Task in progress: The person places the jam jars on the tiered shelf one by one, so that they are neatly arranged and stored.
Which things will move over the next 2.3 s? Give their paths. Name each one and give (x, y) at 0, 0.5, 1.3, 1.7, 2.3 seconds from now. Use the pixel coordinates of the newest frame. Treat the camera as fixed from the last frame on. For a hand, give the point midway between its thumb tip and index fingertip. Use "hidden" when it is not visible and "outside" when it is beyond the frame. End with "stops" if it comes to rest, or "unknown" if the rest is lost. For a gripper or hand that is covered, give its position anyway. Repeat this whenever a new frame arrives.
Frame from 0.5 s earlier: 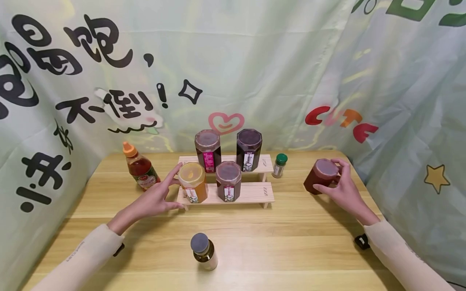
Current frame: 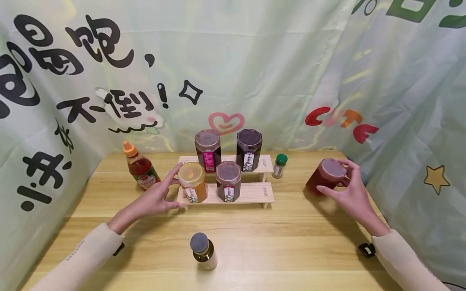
dark red jam jar: (325, 177) (316, 181) (283, 187) (273, 185) (266, 181)
right hand: (335, 174) (327, 179) (291, 186) (280, 184) (275, 180)

